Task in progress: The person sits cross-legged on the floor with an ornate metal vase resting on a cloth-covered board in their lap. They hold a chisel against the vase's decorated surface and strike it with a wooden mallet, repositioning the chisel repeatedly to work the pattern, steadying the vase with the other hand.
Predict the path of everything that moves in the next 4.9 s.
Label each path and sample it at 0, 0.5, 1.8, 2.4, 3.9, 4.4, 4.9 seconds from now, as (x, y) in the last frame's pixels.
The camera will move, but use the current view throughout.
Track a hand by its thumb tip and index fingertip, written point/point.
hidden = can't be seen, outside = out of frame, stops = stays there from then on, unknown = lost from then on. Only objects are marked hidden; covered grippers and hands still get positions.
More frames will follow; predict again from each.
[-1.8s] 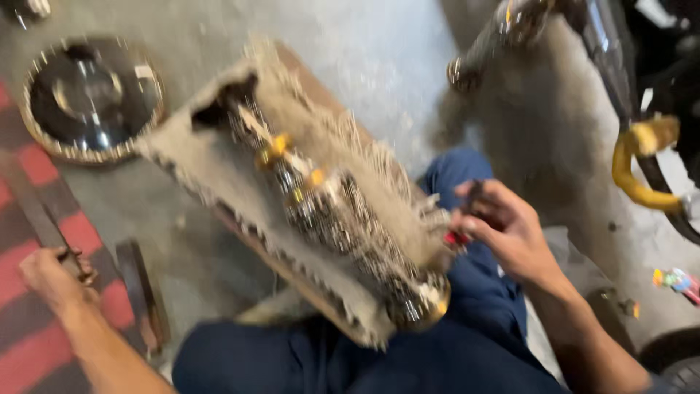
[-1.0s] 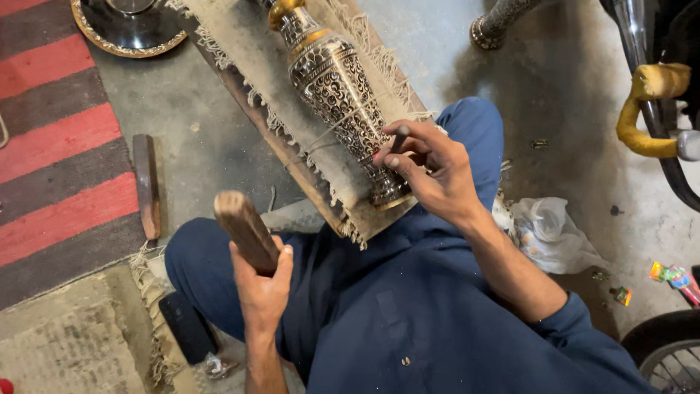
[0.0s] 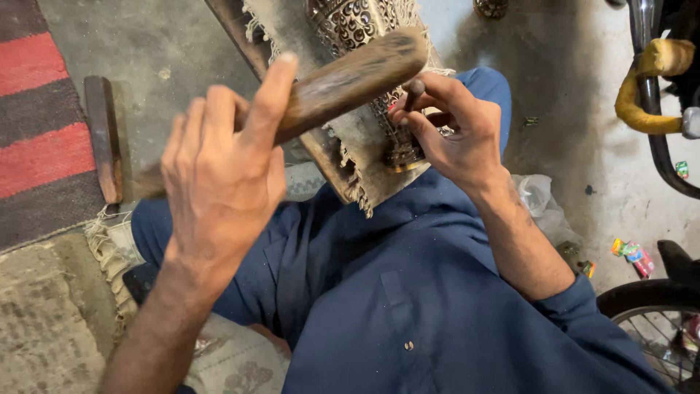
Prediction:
long wooden mallet stick: (297, 107) (285, 124) (281, 93) (316, 75) (317, 34) (347, 60) outside
thin dark metal chisel: (411, 98) (406, 112) (410, 102) (419, 87) (419, 85) (417, 98) (419, 86)
left hand: (256, 138)/(280, 68) (263, 130)/(300, 63) (259, 100)/(304, 30) (333, 114)/(308, 30) (289, 77)/outside (318, 100)/outside (333, 49)/outside
right hand: (406, 113)/(412, 81) (398, 122)/(407, 91) (404, 112)/(407, 78) (411, 103)/(416, 69) (407, 104)/(414, 69) (415, 96)/(417, 66) (410, 106)/(416, 69)

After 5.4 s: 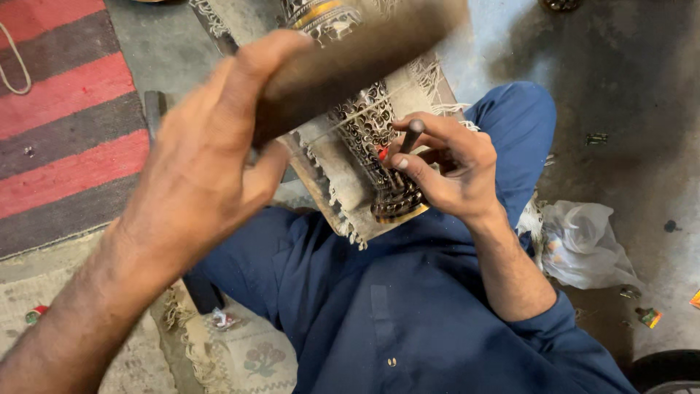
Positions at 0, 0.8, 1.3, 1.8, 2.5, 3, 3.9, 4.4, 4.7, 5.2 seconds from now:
long wooden mallet stick: (301, 93) (292, 88) (298, 92) (274, 76) (318, 61) (298, 77) (296, 57) (338, 36) (295, 56) (280, 64)
thin dark metal chisel: (409, 140) (409, 138) (410, 133) (421, 126) (417, 128) (418, 130) (421, 124) (426, 117) (423, 119) (467, 84)
left hand: (271, 138)/(294, 43) (268, 127)/(290, 39) (265, 131)/(297, 54) (286, 135)/(259, 88) (294, 100)/outside (288, 72)/(354, 9) (296, 54)/(372, 2) (302, 96)/outside (296, 43)/outside (244, 135)/(251, 40)
right hand: (398, 155)/(402, 121) (400, 156)/(398, 123) (403, 153)/(400, 120) (410, 146)/(415, 108) (409, 150)/(413, 112) (413, 148)/(410, 113) (413, 141)/(417, 105) (417, 140)/(416, 103) (415, 141)/(417, 106) (462, 96)/(461, 70)

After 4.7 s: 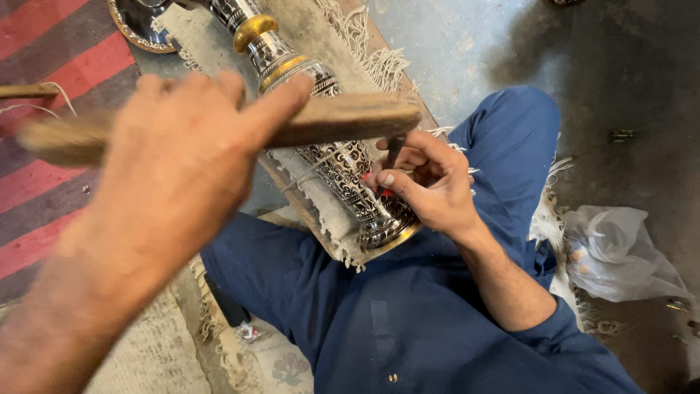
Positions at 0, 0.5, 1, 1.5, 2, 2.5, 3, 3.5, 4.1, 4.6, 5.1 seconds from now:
long wooden mallet stick: (246, 126) (247, 124) (272, 202) (261, 205) (244, 230) (244, 230) (262, 210) (235, 215) (215, 230) (220, 235) (198, 227)
thin dark metal chisel: (393, 154) (435, 116) (357, 202) (402, 153) (450, 102) (501, 156) (384, 183) (376, 187) stops
ornate metal vase with gold bands: (325, 148) (325, 148) (325, 148) (325, 148) (323, 115) (313, 127) (300, 141) stops
left hand: (241, 119)/(305, 68) (217, 193)/(208, 117) (271, 236)/(268, 204) (240, 198)/(222, 174) (433, 226)/(433, 204) (408, 240)/(413, 242) (268, 235)/(252, 215) (239, 247)/(206, 210) (208, 241)/(188, 200) (197, 232)/(187, 204) (195, 219)/(187, 190)
right hand: (387, 175)/(386, 142) (429, 129)/(429, 101) (352, 221)/(354, 203) (359, 227)/(367, 197) (443, 116)/(442, 98) (489, 167)/(501, 132) (377, 198)/(374, 170) (376, 195)/(373, 175) (370, 197)/(372, 177) (362, 200)/(361, 182) (372, 196)/(365, 181)

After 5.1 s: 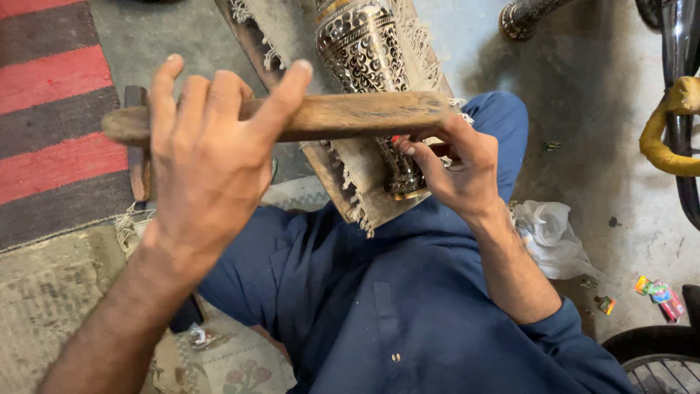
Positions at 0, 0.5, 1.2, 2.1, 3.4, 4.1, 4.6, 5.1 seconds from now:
long wooden mallet stick: (287, 118) (310, 90) (325, 72) (352, 73) (372, 16) (357, 49) (341, 46) (372, 25)
thin dark metal chisel: (417, 137) (426, 122) (431, 122) (424, 127) (429, 120) stops
left hand: (263, 122)/(299, 64) (271, 111)/(310, 31) (299, 137)/(304, 48) (294, 96)/(358, 29) (315, 78)/outside (309, 102)/(348, 10) (317, 86)/outside (313, 72)/(373, 0)
right hand: (412, 144)/(414, 123) (416, 136)/(427, 106) (420, 136)/(427, 108) (413, 141)/(424, 111) (418, 136)/(431, 105) (418, 138)/(423, 103) stops

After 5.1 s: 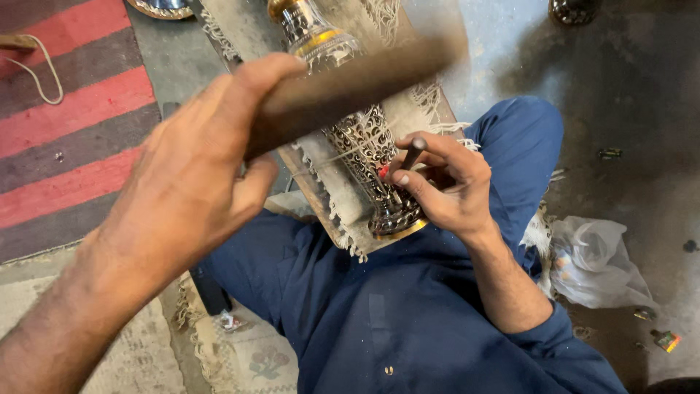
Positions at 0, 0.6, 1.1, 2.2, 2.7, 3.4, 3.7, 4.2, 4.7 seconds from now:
long wooden mallet stick: (301, 106) (300, 106) (317, 75) (269, 190) (262, 213) (270, 196) (243, 203) (231, 215) (236, 222)
thin dark metal chisel: (410, 159) (410, 157) (414, 150) (481, 121) (533, 118) (386, 172) (371, 178) (373, 179) (370, 184)
ornate metal vase with gold bands: (352, 126) (352, 126) (352, 126) (352, 126) (340, 105) (313, 137) stops
left hand: (253, 149)/(298, 82) (248, 134)/(295, 64) (264, 132)/(302, 35) (282, 211)/(256, 156) (460, 200)/(461, 186) (282, 222)/(265, 191) (271, 234)/(243, 201) (242, 242)/(197, 203) (231, 220)/(223, 196)
right hand: (398, 173)/(404, 141) (402, 176)/(404, 142) (402, 168)/(409, 134) (471, 128)/(488, 97) (511, 122)/(549, 85) (383, 185)/(378, 154) (372, 189)/(363, 169) (371, 186)/(367, 171) (373, 187)/(362, 165)

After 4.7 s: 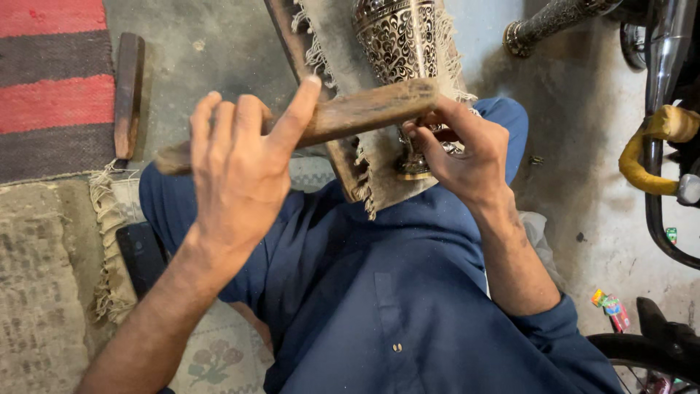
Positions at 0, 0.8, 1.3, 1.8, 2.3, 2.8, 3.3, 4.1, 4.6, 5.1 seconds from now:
long wooden mallet stick: (304, 125) (303, 113) (308, 91) (311, 92) (350, 54) (344, 83) (337, 77) (338, 45) (374, 41) (409, 28)
thin dark metal chisel: (419, 121) (422, 122) (428, 109) (449, 99) (438, 113) (436, 119) (433, 115) (437, 112) (451, 109) (447, 113)
left hand: (276, 134)/(309, 85) (280, 123)/(306, 60) (282, 102)/(317, 40) (281, 109)/(322, 43) (315, 110)/(338, 16) (298, 94)/(359, 24) (309, 96)/(353, 10) (314, 68)/(383, 0) (329, 91)/outside (344, 74)/outside
right hand: (416, 128)/(421, 98) (422, 130)/(421, 98) (425, 122)/(431, 89) (436, 111)/(449, 84) (432, 124)/(446, 100) (427, 125)/(435, 102) (429, 127)/(437, 100) (426, 121)/(434, 116) (438, 123)/(451, 90) (433, 125)/(450, 95)

